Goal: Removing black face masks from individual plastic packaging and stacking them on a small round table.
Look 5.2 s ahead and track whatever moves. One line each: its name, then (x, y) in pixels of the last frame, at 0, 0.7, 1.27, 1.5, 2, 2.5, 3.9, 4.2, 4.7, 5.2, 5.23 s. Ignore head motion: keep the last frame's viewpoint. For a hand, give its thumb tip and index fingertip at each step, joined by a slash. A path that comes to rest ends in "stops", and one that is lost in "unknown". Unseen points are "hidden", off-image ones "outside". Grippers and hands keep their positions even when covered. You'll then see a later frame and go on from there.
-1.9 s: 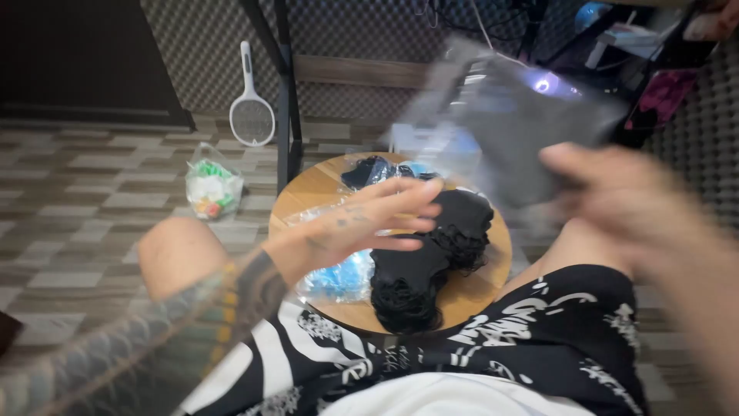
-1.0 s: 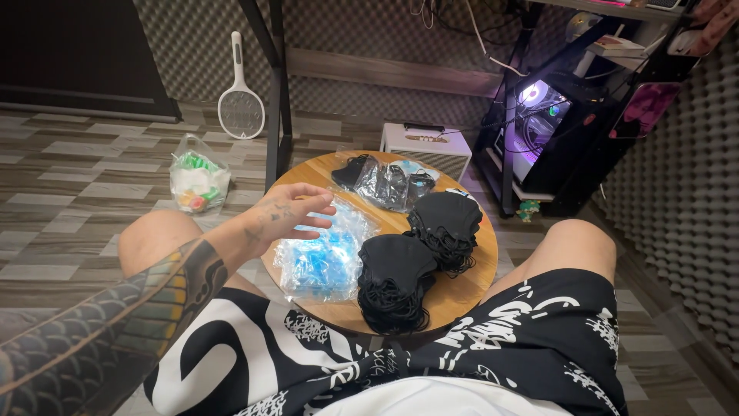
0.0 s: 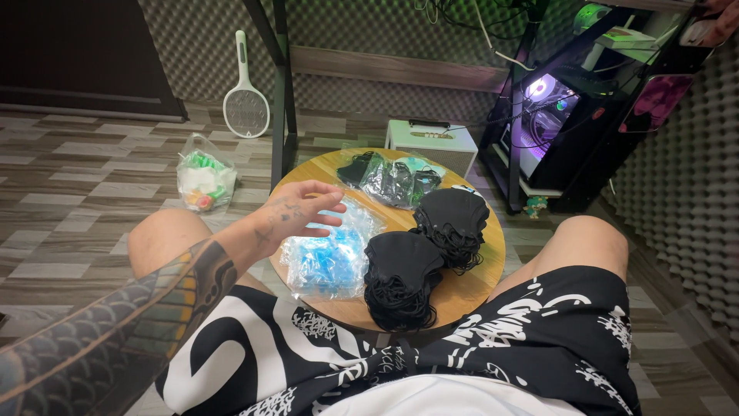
bunch of black face masks: hidden (398, 252) (411, 240) (406, 233) (378, 217) (365, 209) (378, 197) (382, 200) (373, 203) stops
black face mask: hidden hidden hidden hidden hidden (398, 251) (387, 206) (384, 202) hidden hidden hidden
left hand: (345, 195)/(342, 197) (358, 210)/(356, 212) (371, 220)/(364, 219) (383, 219)/(356, 202) (379, 207)/(375, 210) (365, 206)/(360, 198) (383, 199)/(381, 199) (387, 194)/(384, 199) (373, 194)/(373, 203) stops

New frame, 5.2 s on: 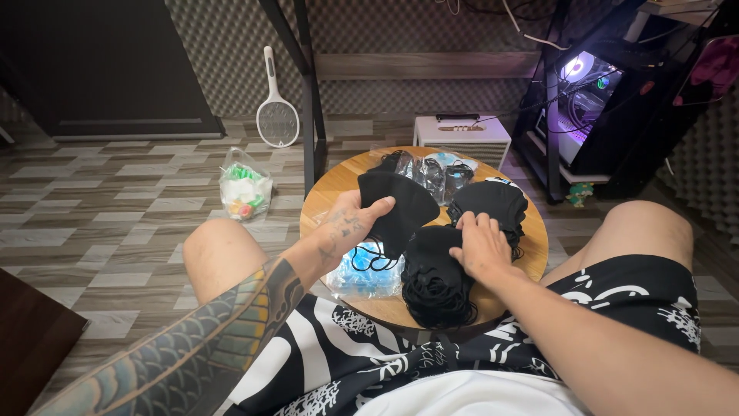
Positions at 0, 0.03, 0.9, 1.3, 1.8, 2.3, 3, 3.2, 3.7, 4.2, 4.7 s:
bunch of black face masks: (400, 207) (399, 207) (400, 208) (416, 203) (423, 195) (426, 199) (406, 197) (406, 199) (402, 199) (378, 201) (405, 202)
black face mask: (435, 247) (435, 247) (409, 211) (417, 204) hidden hidden hidden hidden hidden hidden hidden
black face mask: hidden hidden hidden hidden hidden hidden (434, 252) (434, 252) (436, 248) (455, 206) (413, 204)
left hand: (395, 197)/(396, 205) (395, 197)/(396, 205) (403, 203)/(405, 217) (399, 171)/(418, 200) (409, 161)/(413, 165) (390, 153)/(405, 158) (397, 187)/(401, 199) (398, 190)/(402, 201) (392, 192)/(398, 205) (365, 191)/(368, 202) (402, 195)/(402, 214)
right hand: (453, 253)/(462, 232) (454, 251)/(462, 231) (429, 197)/(427, 191) (433, 193)/(434, 182) (446, 170)/(435, 165) (449, 175)/(438, 173) (450, 241)/(455, 226) (448, 255)/(455, 229) (459, 242)/(461, 232) (477, 189)/(476, 184) (435, 188)/(436, 178)

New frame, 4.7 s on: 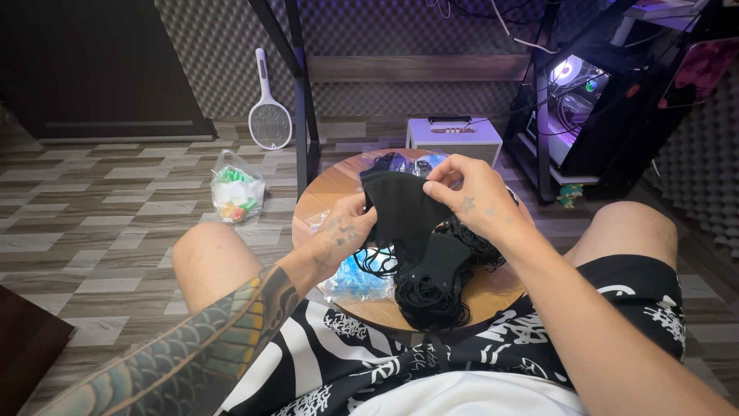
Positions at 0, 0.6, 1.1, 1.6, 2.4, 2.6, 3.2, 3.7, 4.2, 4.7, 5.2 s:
bunch of black face masks: (398, 205) (410, 199) (420, 196) (420, 197) (396, 200) (394, 200) (383, 202) (369, 205) (397, 203) (409, 203) (423, 200)
black face mask: hidden hidden hidden hidden (429, 253) (429, 253) (434, 242) (429, 175) (405, 207) (409, 203) hidden
left hand: (395, 197)/(395, 217) (393, 173)/(404, 189) (386, 157)/(393, 156) (404, 172)/(410, 180) (387, 194)/(391, 204) (385, 194)/(390, 205) (373, 196)/(379, 207) (366, 199)/(369, 211) (394, 188)/(402, 209) (397, 180)/(404, 201) (385, 158)/(400, 154)
right hand: (428, 191)/(429, 181) (431, 178)/(430, 175) (439, 173)/(428, 166) (435, 172)/(429, 163) (453, 263)/(457, 239) (451, 255)/(456, 236) (458, 236)/(457, 229) (463, 180)/(459, 174) (433, 202)/(435, 183) (435, 182)/(433, 177) (449, 174)/(433, 172)

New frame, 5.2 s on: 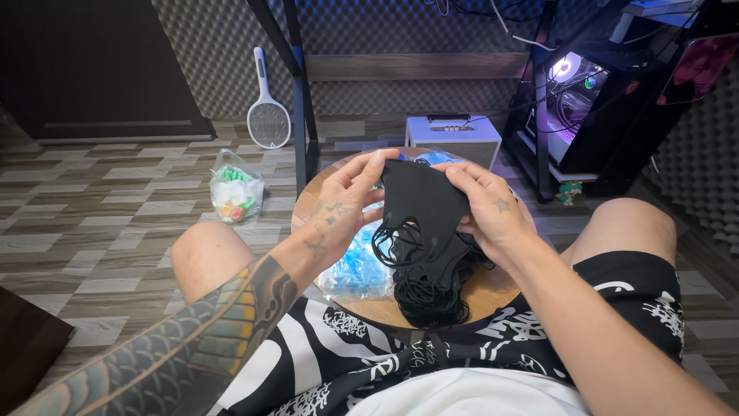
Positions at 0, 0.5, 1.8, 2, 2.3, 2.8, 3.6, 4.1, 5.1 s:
bunch of black face masks: (421, 198) (419, 193) (373, 199) (370, 200) (362, 201) (396, 199) (422, 193) (422, 193) (398, 199)
black face mask: hidden hidden (431, 248) (454, 214) (414, 208) (404, 202) (422, 193) hidden hidden
left hand: (384, 155)/(398, 152) (380, 147)/(400, 149) (366, 188)/(368, 197) (362, 189)/(363, 197) (370, 195)/(370, 208) (402, 187)/(400, 212) (380, 153)/(396, 150) (377, 149)/(399, 150) (394, 193)/(392, 200)
right hand: (447, 172)/(432, 169) (443, 169)/(425, 164) (451, 243)/(454, 236) (468, 210)/(470, 209) (445, 194)/(441, 190) (428, 189)/(428, 180) (449, 165)/(437, 165) (448, 169)/(438, 171) (445, 257)/(452, 233)

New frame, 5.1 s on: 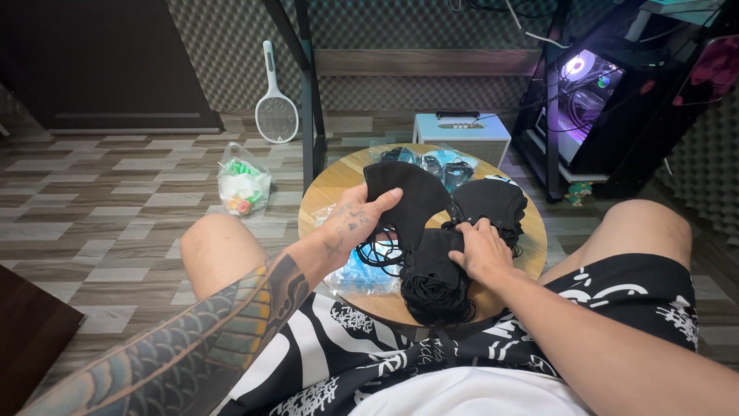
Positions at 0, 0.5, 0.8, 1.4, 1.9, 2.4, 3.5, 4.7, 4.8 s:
bunch of black face masks: (409, 195) (409, 196) (400, 197) (397, 192) (415, 193) (428, 191) (428, 189) (396, 193) (393, 193)
black face mask: (435, 251) (435, 251) (450, 237) (420, 201) (421, 194) (428, 190) hidden hidden hidden
left hand: (405, 189)/(402, 196) (404, 192)/(403, 200) (396, 191)/(395, 201) (405, 188)/(404, 204) (414, 172)/(424, 195) (424, 164)/(431, 180) (428, 187)/(426, 196) (391, 191)/(391, 197) (387, 191)/(387, 197)
right hand: (453, 255)/(461, 231) (465, 242)/(468, 234) (475, 223)/(477, 218) (450, 184)/(450, 175) (452, 182)/(454, 171) (458, 162)/(447, 159) (466, 155)/(448, 162) (469, 239)/(468, 231) (473, 231)/(471, 227)

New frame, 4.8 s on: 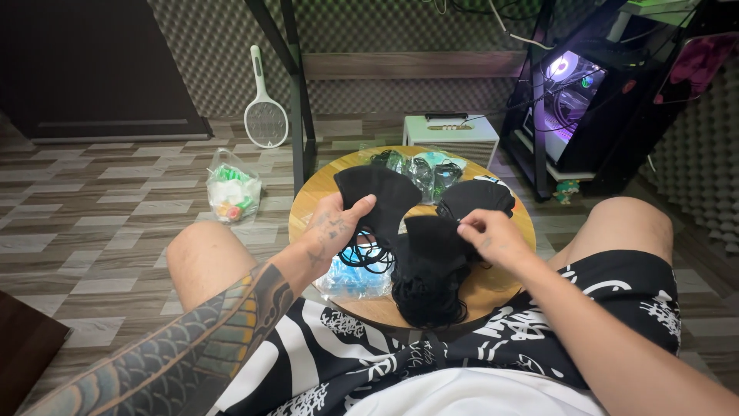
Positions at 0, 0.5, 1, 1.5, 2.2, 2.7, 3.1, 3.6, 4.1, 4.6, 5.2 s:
bunch of black face masks: (381, 198) (375, 190) (410, 194) (418, 193) (416, 208) (382, 197) (380, 199) (373, 200) (397, 202) (408, 200) (384, 195)
black face mask: (435, 242) (412, 207) (412, 194) (418, 193) hidden hidden hidden hidden hidden hidden hidden
black face mask: hidden hidden hidden hidden hidden (426, 256) (426, 256) (442, 240) (408, 204) (409, 200) hidden
left hand: (374, 195)/(375, 201) (392, 196)/(390, 208) (390, 156)/(414, 195) (408, 169)/(418, 186) (391, 163)/(410, 178) (380, 194)/(377, 205) (379, 197)/(379, 206) (363, 199)/(361, 210) (407, 204)/(405, 219) (421, 181)/(413, 203) (383, 197)/(378, 201)
right hand: (462, 232)/(460, 229) (439, 185)/(436, 196) (441, 179)/(438, 168) (436, 161)/(427, 154) (429, 181)/(422, 173) (442, 236)/(443, 229) (447, 260)/(454, 247) (464, 225)/(461, 223) (434, 188)/(430, 176) (435, 188)/(434, 177) (492, 197)/(508, 193)

